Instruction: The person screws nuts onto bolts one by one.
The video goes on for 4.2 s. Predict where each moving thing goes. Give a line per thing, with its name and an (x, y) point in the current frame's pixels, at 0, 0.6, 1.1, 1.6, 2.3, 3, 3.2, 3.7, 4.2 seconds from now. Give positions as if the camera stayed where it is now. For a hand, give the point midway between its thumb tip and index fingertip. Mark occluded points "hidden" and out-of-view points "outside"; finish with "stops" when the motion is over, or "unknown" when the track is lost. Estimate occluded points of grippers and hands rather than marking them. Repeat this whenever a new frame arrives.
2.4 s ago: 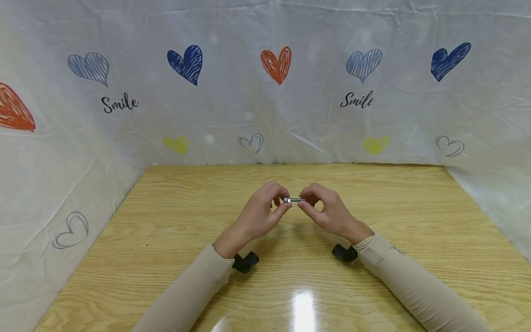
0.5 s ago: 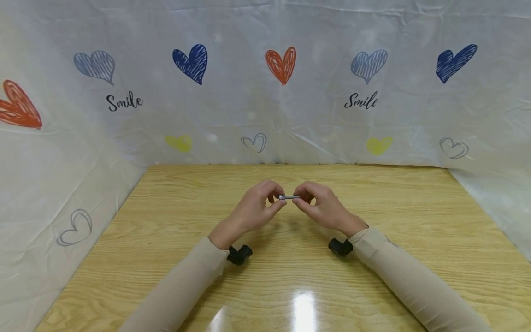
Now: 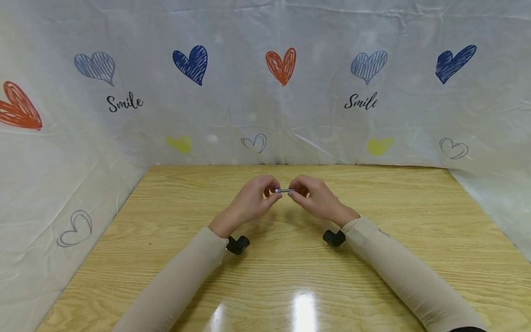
silver metal bolt: (285, 191) (281, 184) (279, 183) (276, 184) (275, 189) stops
left hand: (265, 193) (262, 186) (259, 185) (256, 185) stops

